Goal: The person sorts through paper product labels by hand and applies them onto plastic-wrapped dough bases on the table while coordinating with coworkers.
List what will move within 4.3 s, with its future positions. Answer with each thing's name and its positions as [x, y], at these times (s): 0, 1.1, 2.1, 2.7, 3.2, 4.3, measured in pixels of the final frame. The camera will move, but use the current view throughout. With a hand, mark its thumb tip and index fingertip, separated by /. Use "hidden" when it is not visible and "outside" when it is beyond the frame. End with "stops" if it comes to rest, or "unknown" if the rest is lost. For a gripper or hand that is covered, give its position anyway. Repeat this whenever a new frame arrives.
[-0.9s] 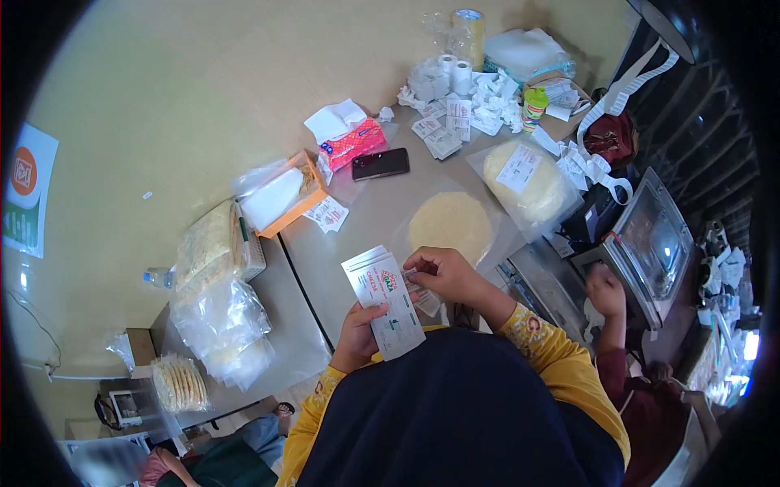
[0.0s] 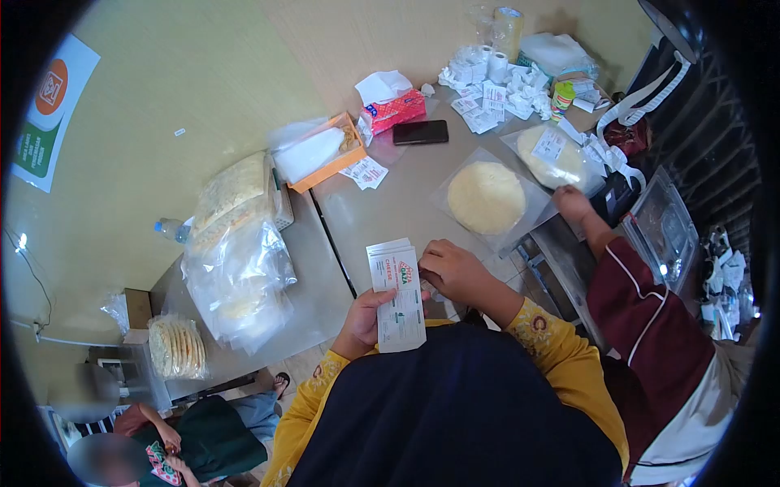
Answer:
stack of white printed product labels: [396, 296] [384, 276] [419, 269] [430, 257] [411, 263] [429, 259]
left hand: [393, 289]/[413, 277] [363, 277]/[394, 262] [425, 269]/[426, 256] [435, 264]/[437, 250] [417, 273]/[417, 252] [434, 264]/[435, 248]
right hand: [425, 277]/[425, 270] [393, 300]/[397, 294] [438, 274]/[443, 263] [456, 254]/[461, 250] [433, 256]/[435, 249] [449, 251]/[451, 247]

